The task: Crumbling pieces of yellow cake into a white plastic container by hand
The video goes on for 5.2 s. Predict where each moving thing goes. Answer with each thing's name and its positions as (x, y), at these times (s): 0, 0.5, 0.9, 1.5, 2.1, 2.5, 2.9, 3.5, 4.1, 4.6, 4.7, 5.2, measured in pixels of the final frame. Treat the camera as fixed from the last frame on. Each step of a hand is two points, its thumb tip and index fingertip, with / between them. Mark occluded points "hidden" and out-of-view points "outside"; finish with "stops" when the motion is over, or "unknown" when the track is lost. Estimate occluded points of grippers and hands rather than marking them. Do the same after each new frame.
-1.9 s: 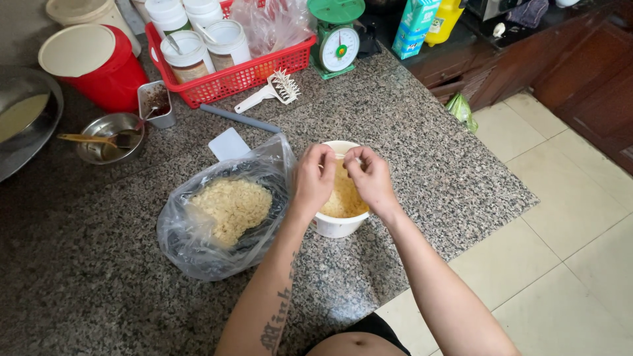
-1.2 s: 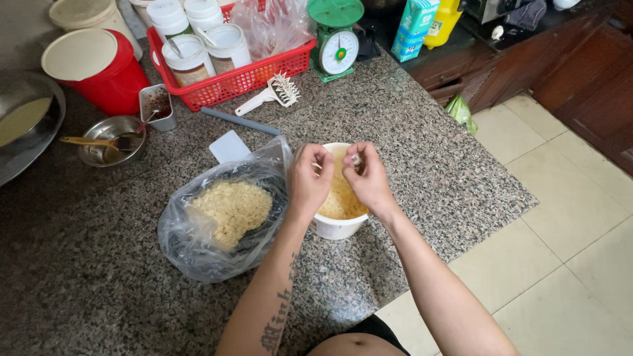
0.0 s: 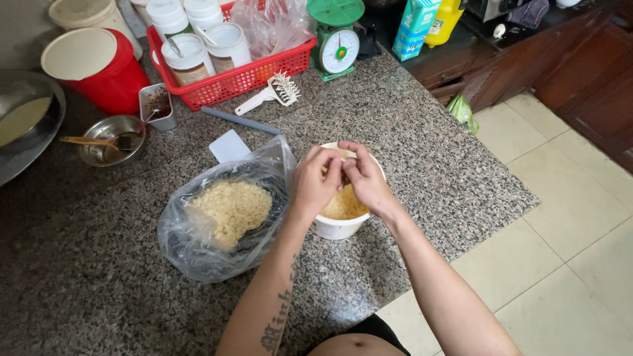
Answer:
right hand: (347, 161)/(338, 143) (358, 149)/(346, 138) (351, 161)/(347, 144) (350, 159)/(344, 144) (352, 157)/(347, 142) (354, 157)/(346, 142) (350, 156)/(343, 148) (356, 151)/(349, 154) (350, 155)/(345, 159) (347, 156)/(344, 159) stops

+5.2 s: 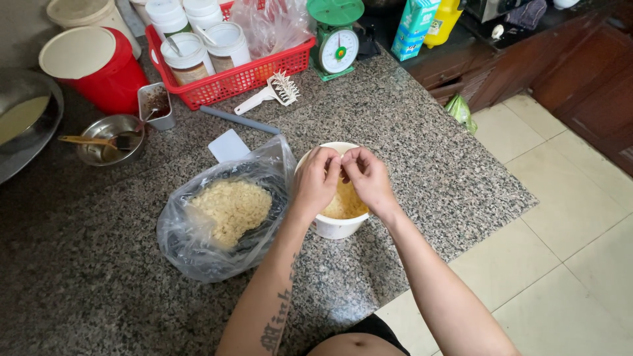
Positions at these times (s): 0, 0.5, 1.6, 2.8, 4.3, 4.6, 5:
left hand: (338, 160)/(337, 162) (339, 161)/(337, 162) (338, 162)/(335, 165) (329, 159)/(326, 155) (332, 157)/(331, 160) (330, 154)/(330, 157) (336, 160)/(336, 163)
right hand: (347, 158)/(344, 160) (348, 156)/(345, 159) (345, 161)/(341, 161) (351, 162)/(346, 145) (343, 160)/(339, 162) stops

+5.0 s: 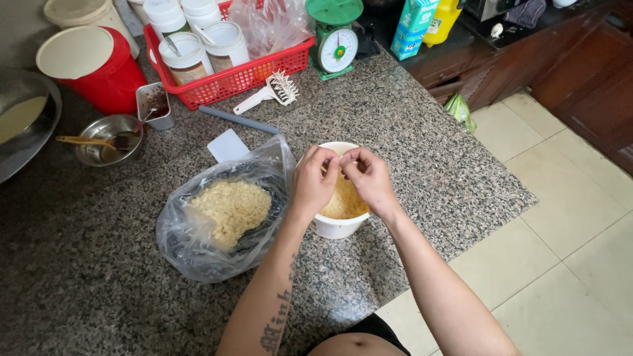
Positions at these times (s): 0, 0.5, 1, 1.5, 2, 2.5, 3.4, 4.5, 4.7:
left hand: (336, 160)/(335, 162) (321, 154)/(323, 158) (326, 155)/(327, 157) (335, 162)/(333, 153) (341, 166)/(338, 164) (335, 161)/(333, 164) (336, 160)/(334, 162) stops
right hand: (343, 159)/(343, 159) (350, 154)/(348, 154) (347, 153)/(344, 156) (353, 165)/(349, 138) (351, 161)/(345, 136) (342, 160)/(339, 156) (343, 158)/(340, 158) (349, 153)/(346, 156) (344, 156)/(340, 160)

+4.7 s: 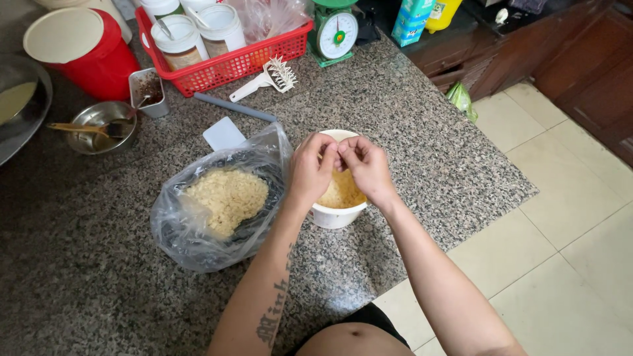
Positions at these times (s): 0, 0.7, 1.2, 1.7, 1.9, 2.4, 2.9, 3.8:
pale yellow cake chunk: hidden hidden hidden hidden hidden (316, 161) (361, 161) (353, 147)
left hand: (333, 146)/(334, 147) (330, 143)/(330, 140) (268, 165)/(272, 159) (294, 186)/(297, 184) (287, 168)/(290, 163) (314, 161)/(317, 150) (351, 153)/(361, 147) (340, 144)/(344, 141)
right hand: (342, 145)/(338, 149) (349, 150)/(340, 142) (363, 165)/(357, 154) (338, 159)/(329, 148) (357, 152)/(344, 144) (352, 154)/(331, 158) (372, 139)/(350, 147) (360, 143)/(353, 138)

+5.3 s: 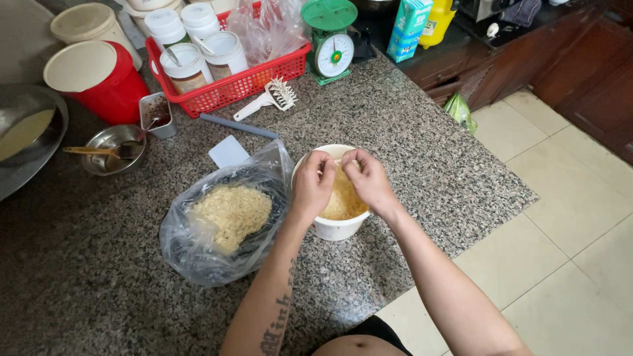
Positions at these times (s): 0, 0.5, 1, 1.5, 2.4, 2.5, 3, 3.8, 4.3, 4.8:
right hand: (344, 163)/(340, 163) (337, 161)/(336, 160) (346, 156)/(343, 160) (354, 152)/(348, 158) (339, 159)/(339, 159) (343, 159)/(341, 162) (346, 157)/(342, 164) (340, 160)/(338, 159) (346, 160)/(342, 157) (347, 166)/(339, 145)

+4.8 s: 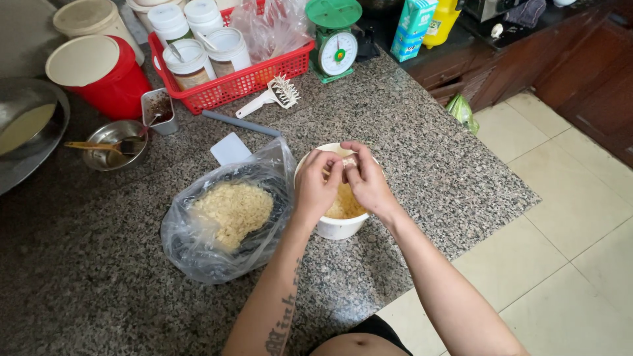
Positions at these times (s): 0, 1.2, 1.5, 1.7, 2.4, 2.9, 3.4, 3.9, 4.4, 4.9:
pale yellow cake chunk: (349, 162) (363, 161) (356, 166) (357, 164) (359, 160) (355, 165) (355, 161) (352, 160) (348, 161) (355, 166)
left hand: (340, 163)/(341, 160) (330, 157)/(335, 157) (335, 159)/(337, 159) (336, 160)/(337, 161) (325, 157)/(327, 161) (336, 161)/(334, 163) stops
right hand: (350, 165)/(343, 144) (351, 155)/(352, 156) (340, 159)/(339, 159) (346, 156)/(341, 159) (353, 152)/(349, 157) (344, 160)/(342, 163) (352, 168)/(352, 142) (352, 163)/(341, 153) (347, 164)/(338, 144) (339, 161)/(338, 163)

